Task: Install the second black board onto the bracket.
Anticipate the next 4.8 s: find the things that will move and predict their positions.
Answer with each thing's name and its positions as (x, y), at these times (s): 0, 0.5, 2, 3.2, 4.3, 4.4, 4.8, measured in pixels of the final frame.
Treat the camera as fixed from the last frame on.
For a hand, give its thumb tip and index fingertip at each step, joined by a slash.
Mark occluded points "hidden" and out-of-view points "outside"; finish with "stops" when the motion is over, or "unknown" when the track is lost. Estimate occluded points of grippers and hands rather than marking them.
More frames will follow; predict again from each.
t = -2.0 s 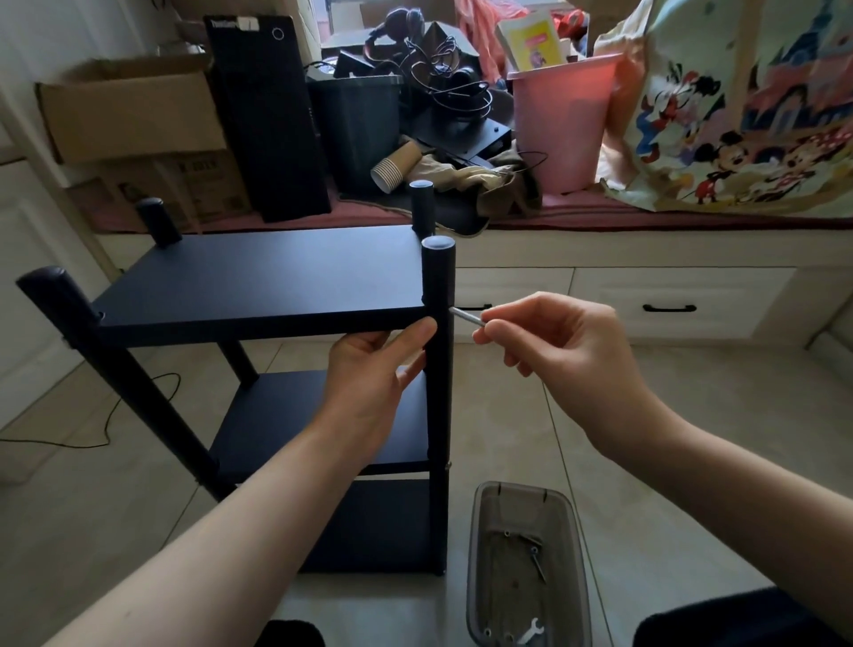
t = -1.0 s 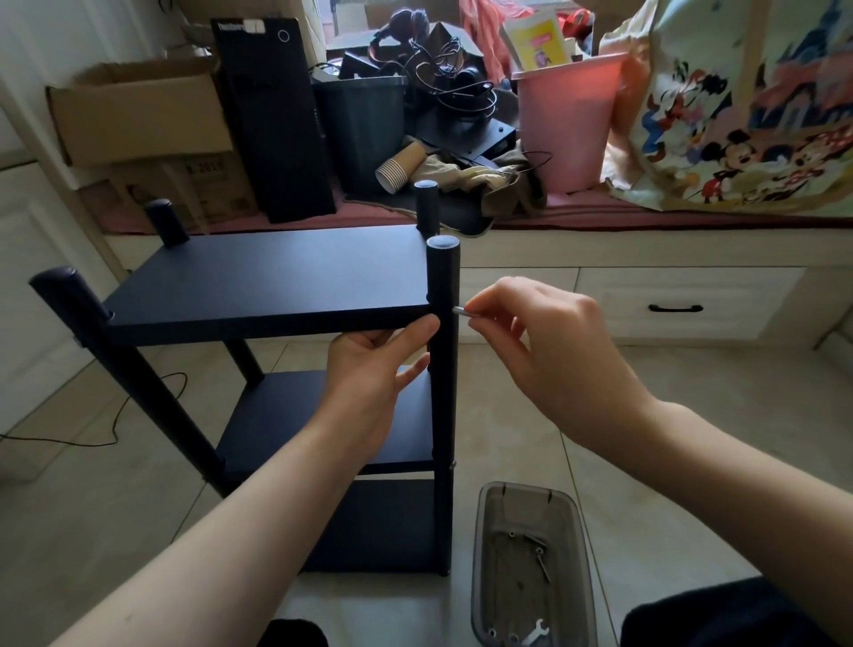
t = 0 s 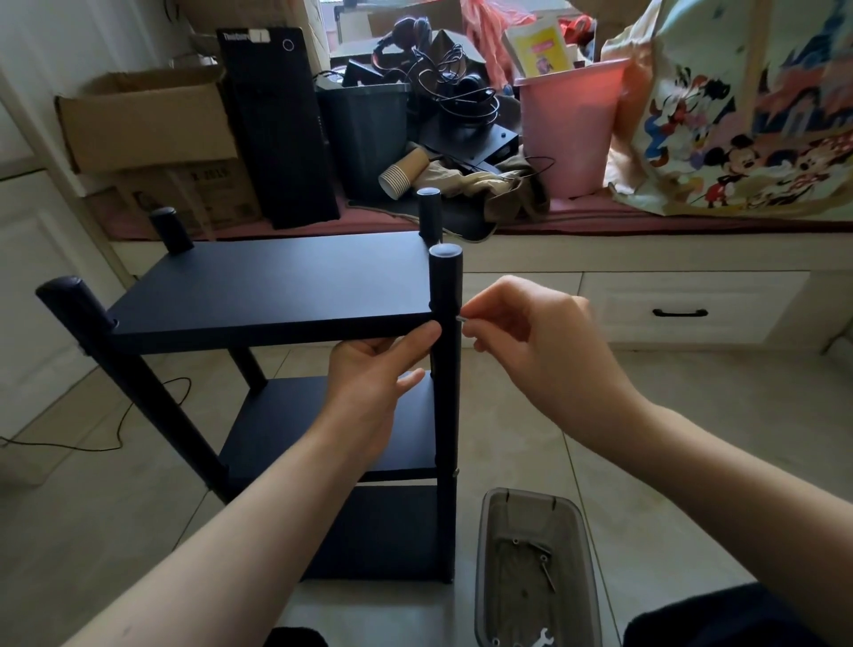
right hand: (463, 324)/(461, 315) (459, 324)/(467, 319) (458, 326)/(474, 326) (459, 325)/(470, 326) (462, 326)/(462, 326) (461, 321)/(461, 327) (459, 318)/(434, 286)

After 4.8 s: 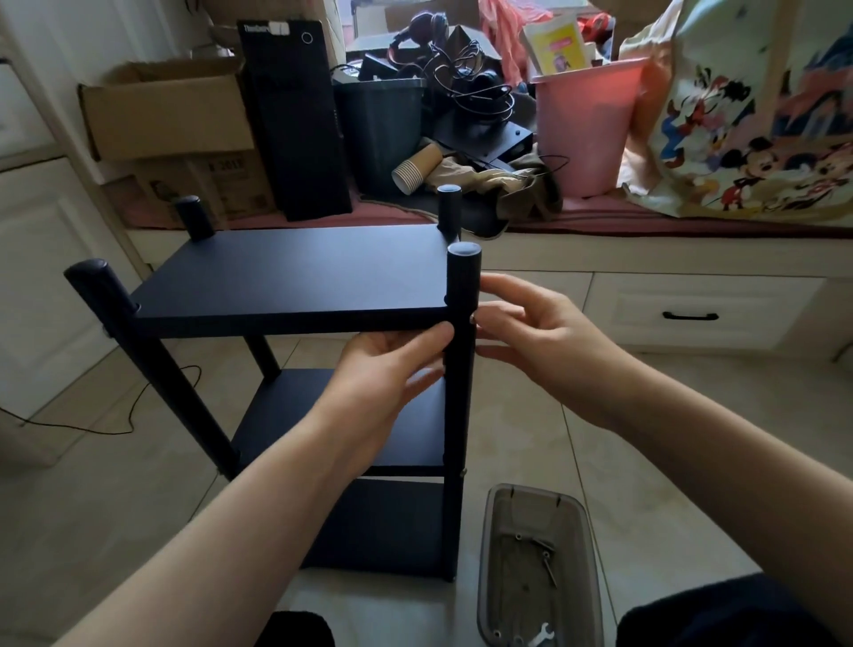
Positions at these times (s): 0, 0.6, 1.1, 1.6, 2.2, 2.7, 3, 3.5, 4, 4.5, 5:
black three-tier shelf rack: (317, 380) (308, 384) (315, 383) (318, 382) (310, 382) (310, 381) (311, 384) (323, 374) (328, 375) (336, 371) (337, 364)
left hand: (450, 331)/(457, 317) (471, 316)/(442, 298) (472, 306)/(447, 277) (479, 304)/(451, 272) (471, 309)/(442, 282) (468, 311)/(449, 294) (468, 309)/(444, 292) (468, 309)/(449, 290) (470, 303)/(452, 284) (472, 303)/(452, 289) (477, 302)/(459, 289)
right hand: (476, 311)/(452, 278) (475, 311)/(458, 278) (488, 279)/(461, 265) (449, 274)/(428, 297) (446, 279)/(436, 297) (505, 351)/(486, 364) (522, 433)/(516, 448) (513, 583)/(511, 584) (495, 620)/(495, 606) (513, 590)/(504, 577) (534, 487)/(527, 492)

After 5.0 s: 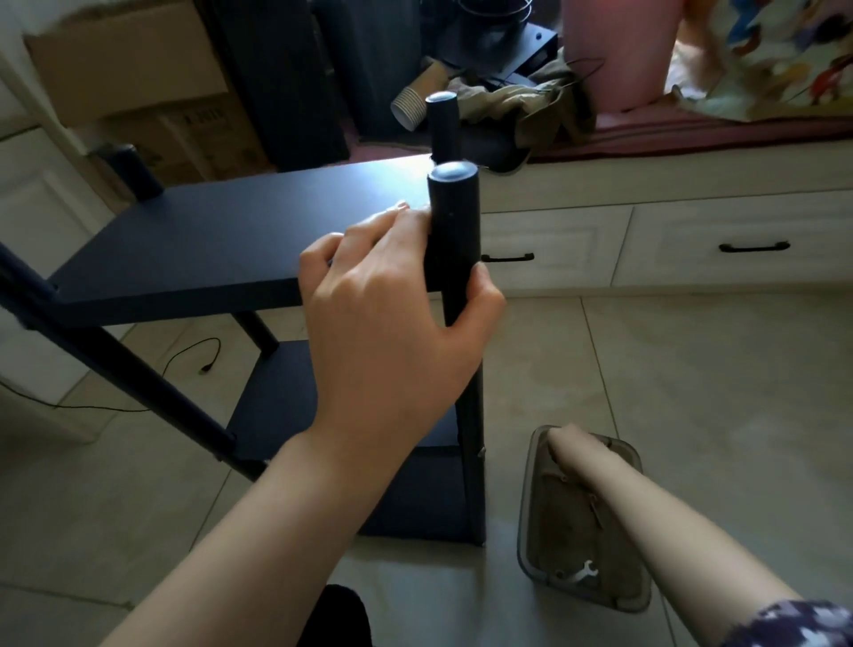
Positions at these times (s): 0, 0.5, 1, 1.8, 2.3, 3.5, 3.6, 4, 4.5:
black three-tier shelf rack: (291, 352) (279, 366) (219, 358) (135, 380) (252, 440) (293, 441) (282, 440) (275, 431) (276, 434)
silver bolt: hidden hidden hidden (56, 178) (96, 430) (195, 507) (191, 505) (194, 504) (199, 506)
left hand: (477, 252)/(453, 235) (478, 244)/(447, 234) (339, 180)/(317, 174) (30, 162)/outside (85, 434)/(73, 424) (189, 513)/(183, 465) (188, 509)/(176, 451) (195, 505)/(198, 438) (203, 509)/(196, 441)
right hand: (568, 453)/(560, 458) (477, 324)/(486, 337) (382, 279)/(384, 314) (188, 235)/(213, 248) (199, 368)/(211, 367) (226, 393)/(223, 396) (213, 390)/(207, 391) (207, 401)/(214, 392) (205, 414)/(214, 404)

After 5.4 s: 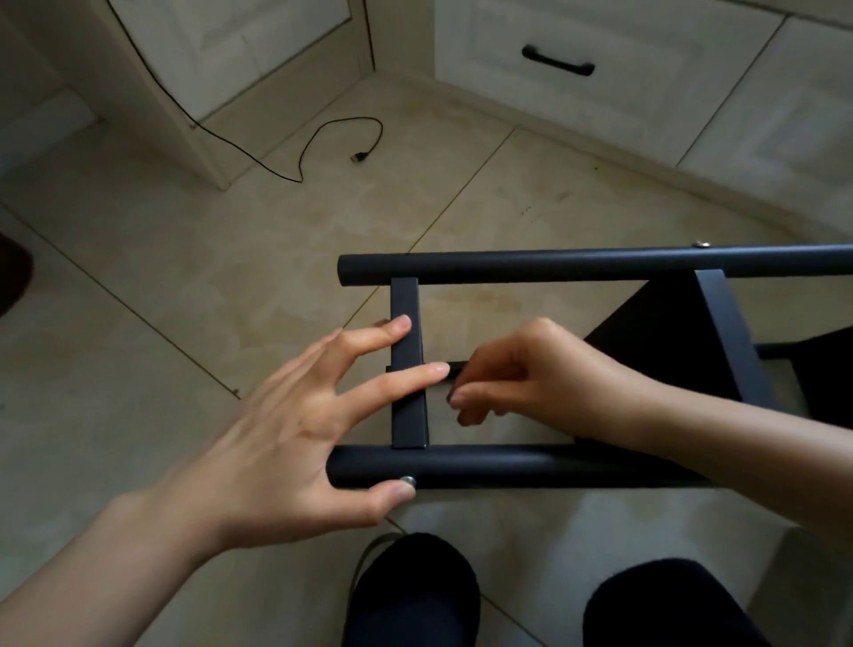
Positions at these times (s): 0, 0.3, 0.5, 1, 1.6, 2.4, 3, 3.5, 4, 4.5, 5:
black three-tier shelf rack: (653, 360) (659, 359) (654, 412) (646, 409) (641, 407) stops
left hand: (410, 488)/(443, 366) (407, 486)/(438, 383) (412, 485)/(444, 388) (412, 491)/(442, 390) (411, 497)/(442, 391) (412, 494)/(445, 392) (413, 492)/(443, 390) (411, 493)/(442, 388) stops
right hand: (448, 397)/(451, 403) (447, 394)/(438, 402) (428, 413)/(418, 410) (410, 429)/(407, 440) (413, 437)/(417, 450) (416, 436)/(423, 451) (411, 434)/(417, 447) (416, 435)/(419, 450) (415, 437)/(419, 450) (410, 433)/(411, 447) (411, 434)/(409, 445)

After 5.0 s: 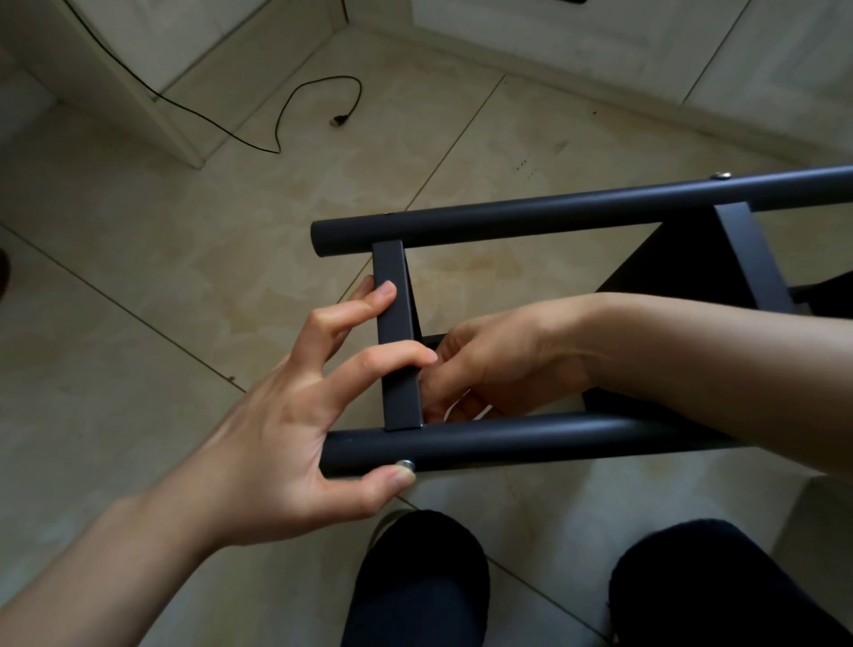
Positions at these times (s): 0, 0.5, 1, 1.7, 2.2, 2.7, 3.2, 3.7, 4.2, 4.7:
black three-tier shelf rack: (662, 364) (662, 364) (664, 366) (744, 361) (756, 343) outside hidden hidden hidden hidden
silver bolt: (405, 466) (406, 465) (407, 463) (410, 428) hidden hidden hidden hidden hidden hidden
left hand: (408, 472)/(436, 353) (408, 470)/(433, 351) (409, 468)/(432, 353) (423, 454)/(362, 323) (426, 383)/(393, 320) (376, 231)/(376, 250) unknown
right hand: (409, 412)/(406, 424) (407, 411)/(401, 425) (410, 411)/(402, 420) (469, 403)/(488, 411) (471, 360)/(469, 350) (468, 282)/(463, 251) unknown

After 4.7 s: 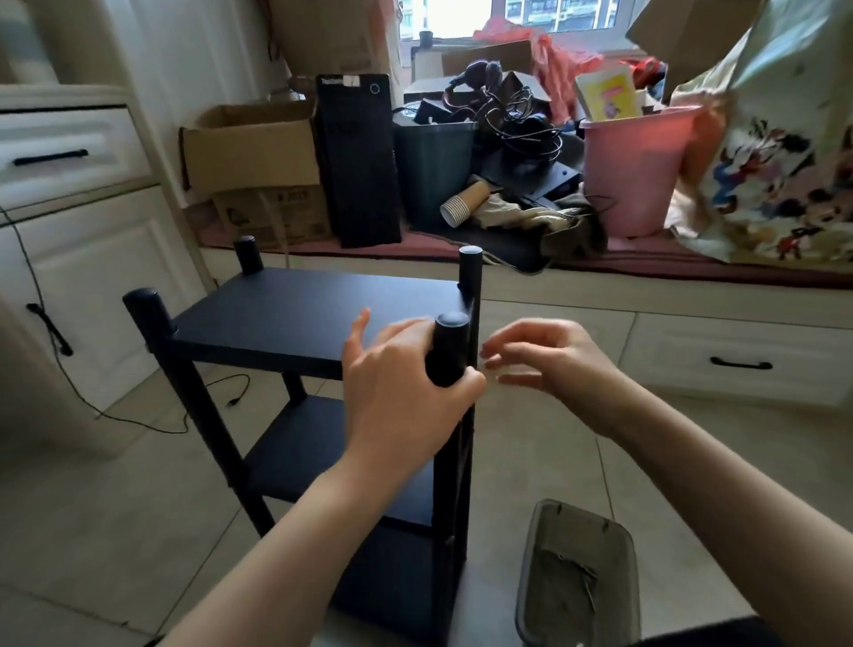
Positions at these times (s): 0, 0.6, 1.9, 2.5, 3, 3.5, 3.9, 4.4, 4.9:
black three-tier shelf rack: (333, 447) (321, 442) (404, 443) (409, 445) (415, 443) (414, 443) (412, 441) (413, 436) (415, 408)
left hand: (477, 357)/(458, 355) (463, 383)/(461, 357) (296, 326)/(288, 297) (277, 310)/(255, 280) (404, 361)/(392, 326) (422, 358)/(405, 314) (419, 361)/(404, 315) (408, 352)/(404, 329) (409, 353)/(401, 329)
right hand: (497, 350)/(484, 349) (454, 328)/(451, 316) (414, 416)/(445, 397) (394, 397)/(385, 411) (409, 322)/(391, 349) (397, 328)/(382, 334) (402, 332)/(389, 343) (421, 314)/(411, 327) (485, 254)/(494, 265)

